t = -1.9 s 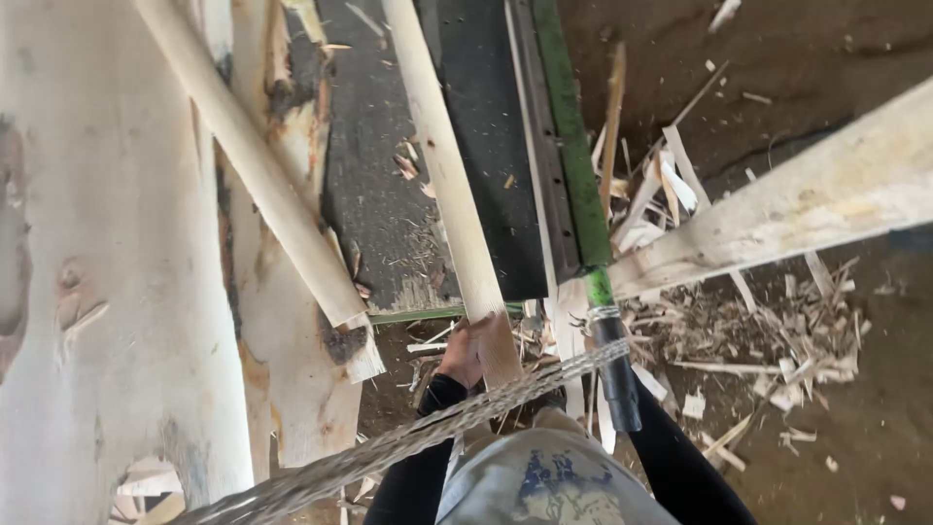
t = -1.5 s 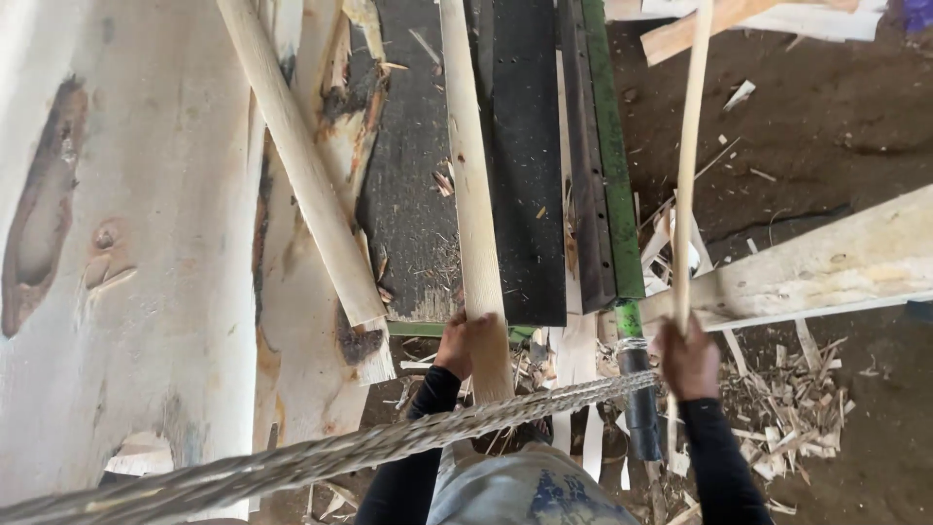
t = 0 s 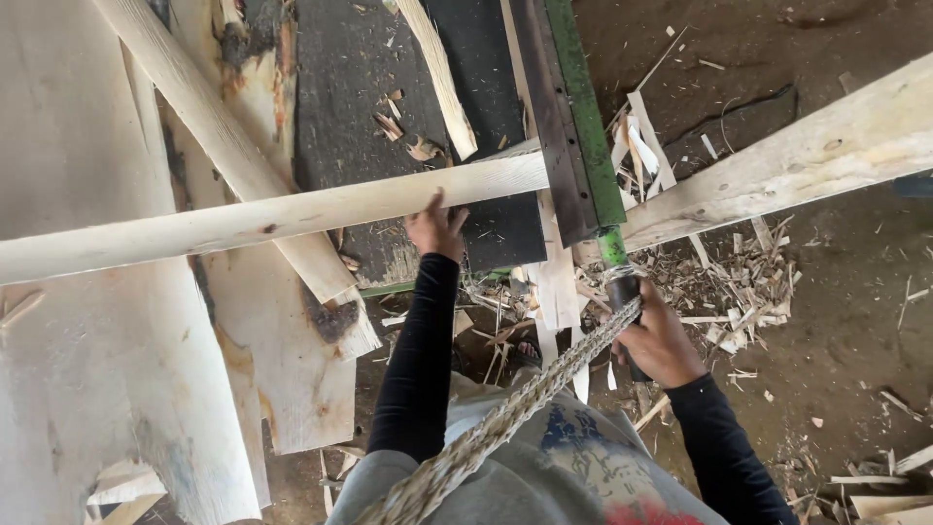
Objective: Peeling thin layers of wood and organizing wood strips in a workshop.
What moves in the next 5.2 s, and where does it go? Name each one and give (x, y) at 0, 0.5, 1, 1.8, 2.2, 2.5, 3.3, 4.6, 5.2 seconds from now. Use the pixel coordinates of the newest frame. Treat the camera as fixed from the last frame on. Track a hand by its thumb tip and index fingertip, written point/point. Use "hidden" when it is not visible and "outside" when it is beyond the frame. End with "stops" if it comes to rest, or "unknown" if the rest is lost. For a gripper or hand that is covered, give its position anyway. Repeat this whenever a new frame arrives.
long pale veneer strip: (270, 220) (276, 218) (276, 222) (372, 193) (421, 190) (444, 184) (372, 131) (475, 102) (515, 110)
green cutter lever with blade: (583, 131) (620, 123) (569, 152) (594, 143) stops
left hand: (435, 196)/(426, 194) (404, 198)/(396, 194) (401, 201)/(393, 197) (416, 268)/(418, 254) (466, 262)/(460, 252) (478, 261)/(476, 250) (380, 256)/(390, 253) (484, 227)/(480, 206) (534, 288)/(527, 258)
right hand: (612, 322)/(616, 289) (643, 324)/(648, 292) (586, 327)/(600, 304) (540, 348)/(527, 336) (517, 335)/(515, 315) (524, 254)/(523, 246) (505, 321)/(501, 313) (511, 306)/(517, 293) (547, 295)/(554, 279)

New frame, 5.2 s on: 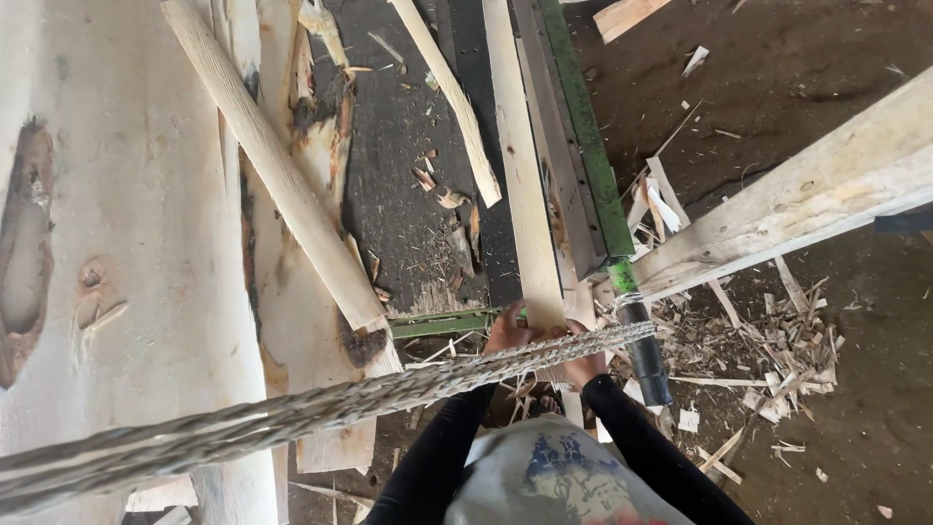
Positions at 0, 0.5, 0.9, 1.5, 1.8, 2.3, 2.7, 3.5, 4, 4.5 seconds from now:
long pale veneer strip: (523, 168) (522, 166) (522, 151) (513, 151) (512, 165) (506, 170) (505, 177) (505, 162) (510, 164) (505, 205)
green cutter lever with blade: (590, 153) (587, 149) (585, 150) (561, 156) (553, 163) (541, 169) (537, 171) (543, 146) (550, 155) (569, 174)
left hand: (542, 330)/(536, 301) (542, 309)/(517, 264) (536, 271)/(515, 230) (523, 259)/(507, 218) (514, 254)/(503, 214) (518, 246)/(497, 213) (510, 251)/(500, 209) (515, 248)/(502, 206) (511, 250)/(505, 209) (518, 307)/(484, 258)
right hand: (555, 337)/(562, 322) (666, 315)/(623, 310) (612, 352)/(622, 314) (597, 355)/(612, 314) (594, 352)/(611, 307) (594, 353)/(605, 308) (596, 351)/(597, 318) (604, 336)/(611, 318) (593, 343)/(601, 322) (632, 345)/(608, 343)

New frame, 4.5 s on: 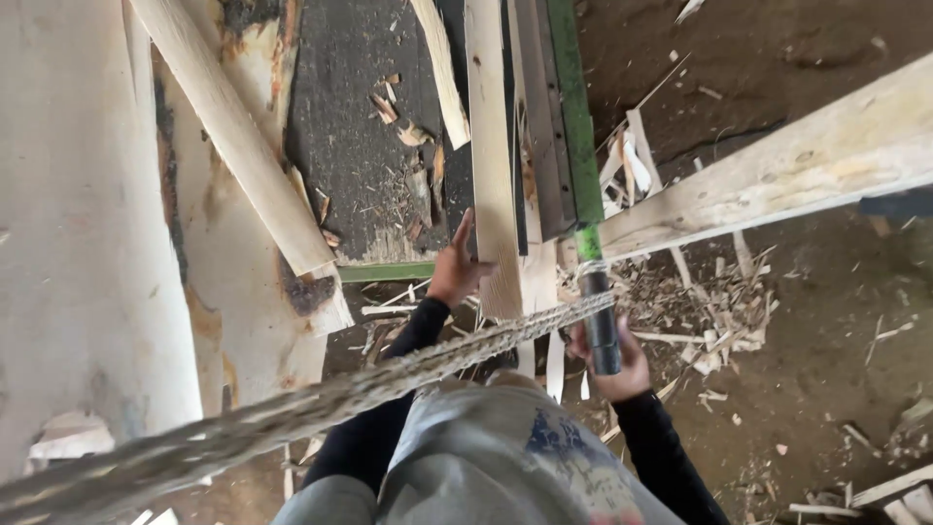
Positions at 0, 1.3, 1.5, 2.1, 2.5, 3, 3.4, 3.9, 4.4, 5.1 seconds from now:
long pale veneer strip: (491, 153) (486, 198) (494, 199) (469, 193) (468, 198) (465, 175) (463, 136) (437, 120) (225, 102) (211, 77)
green cutter lever with blade: (569, 124) (588, 100) stops
left hand: (494, 266)/(463, 210) (484, 331)/(482, 321) (477, 323)/(479, 317) (486, 310)/(486, 314) (490, 318)/(490, 312) (459, 315)/(466, 301) (473, 294)/(478, 290) (458, 271)/(450, 285) (311, 224)/(268, 214) (503, 205)/(496, 185)
right hand: (605, 317)/(582, 312) (509, 273)/(508, 269) (513, 269)/(510, 269) (514, 313)/(510, 305) (506, 295)/(502, 294) (544, 318)/(540, 311) (507, 358)/(505, 359) (507, 358)/(501, 354) (497, 349)/(497, 354) (540, 311)/(551, 307)

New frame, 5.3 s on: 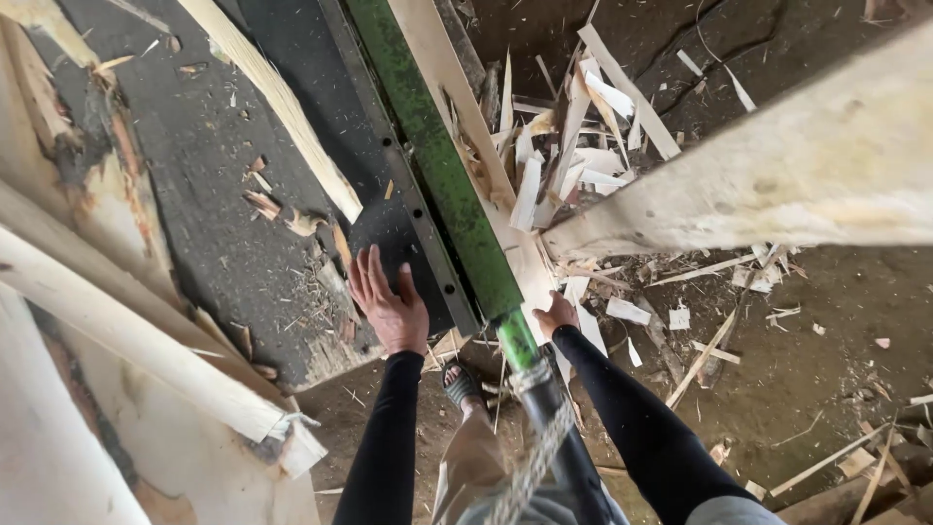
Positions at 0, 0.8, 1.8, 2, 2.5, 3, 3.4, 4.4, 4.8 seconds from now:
green cutter lever with blade: (440, 175) (440, 175) (440, 175) (440, 175) (440, 175) (370, 110) (352, 141) (346, 155) (343, 170)
wide veneer sheet with dark knot: (488, 190) (458, 107) (380, 95) (211, 75) (206, 263) (170, 264) (203, 220) (254, 295) (243, 314)
left hand: (403, 265)/(373, 246) (409, 256)/(372, 237) (277, 371)/(258, 307) (165, 427)/(187, 319) (385, 334)/(351, 310) (422, 323)/(365, 303) (354, 291)/(302, 285) (399, 341)/(364, 310) (394, 351)/(361, 320)
right hand: (533, 309)/(552, 289) (526, 277)/(532, 276) (562, 313)/(573, 286) (376, 281)/(377, 245) (467, 323)/(471, 299) (555, 390)/(527, 364) (495, 462)/(496, 386) (477, 479)/(480, 413) (478, 494)/(475, 429)

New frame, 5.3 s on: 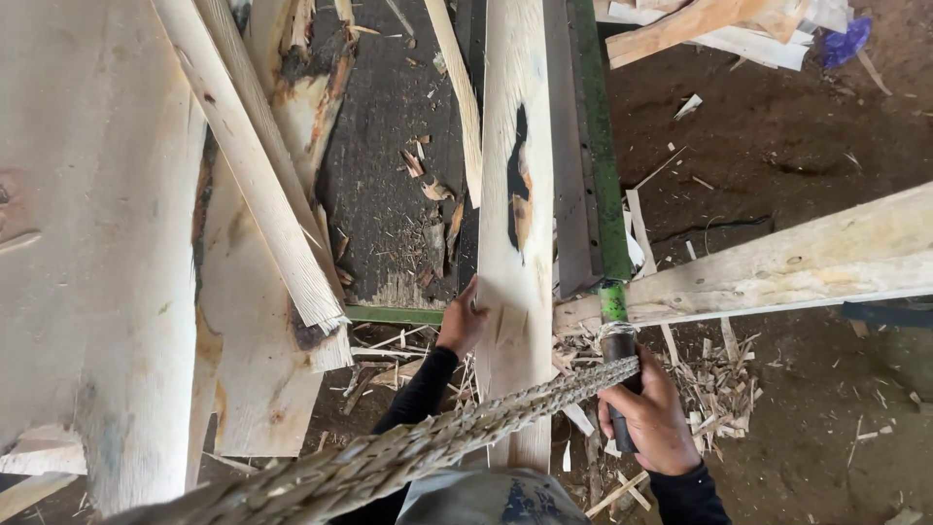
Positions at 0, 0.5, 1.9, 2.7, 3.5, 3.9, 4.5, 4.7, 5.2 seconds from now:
green cutter lever with blade: (596, 160) (648, 160) (556, 155) (526, 144) (569, 161) (588, 159) (580, 160) (584, 151) (569, 177)
wide veneer sheet with dark knot: (518, 190) (527, 176) (521, 183) (507, 180) (515, 180) (521, 162) (517, 171) (518, 166) (522, 177)
left hand: (486, 309)/(473, 272) (502, 265)/(492, 233) (505, 278)/(496, 260) (501, 276)/(489, 258) (503, 224)/(495, 197) (507, 195)/(499, 168) (500, 210)/(493, 172) (502, 214)/(495, 176) (511, 217)/(495, 175)
right hand: (602, 386)/(603, 347) (595, 382)/(597, 357) (585, 380)/(588, 361) (567, 373)/(576, 355) (570, 378)/(581, 358) (567, 372)/(583, 355) (565, 365)/(581, 347) (579, 370)/(596, 354) (548, 373)/(566, 352)

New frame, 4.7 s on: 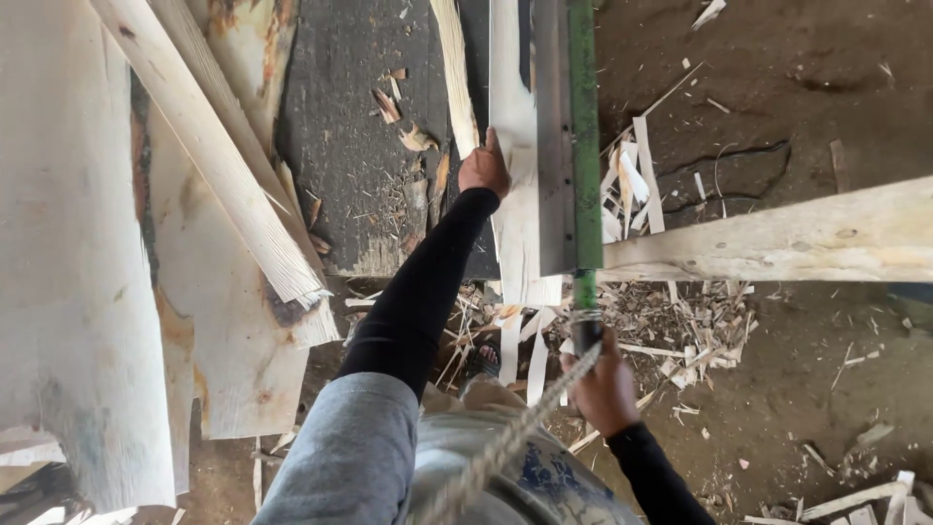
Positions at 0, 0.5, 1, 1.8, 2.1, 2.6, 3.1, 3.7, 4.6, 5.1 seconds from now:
green cutter lever with blade: (577, 146) (563, 159) (598, 172) (605, 197) (605, 197) (605, 197) (590, 194) (610, 178) (611, 175) (655, 170)
wide veneer sheet with dark knot: (513, 109) (517, 124) (496, 124) (436, 119) (269, 96) (156, 195) (241, 239) (224, 259) (201, 195) (251, 149)
left hand: (495, 168)/(486, 122) (504, 173)/(486, 122) (487, 210)/(473, 179) (419, 91)/(435, 78) (182, 40)/outside (78, 183)/(35, 156) (289, 229)/(276, 219) (221, 262)/(200, 244) (197, 198)/(172, 180) (248, 150)/(231, 130)
right hand: (573, 355)/(592, 337) (541, 350)/(562, 327) (610, 385)/(584, 343) (528, 395)/(525, 389) (542, 356)/(552, 336) (592, 323)/(597, 308) (591, 397)/(586, 344) (618, 294)/(586, 270) (636, 370)/(618, 306) (636, 419)/(660, 354)

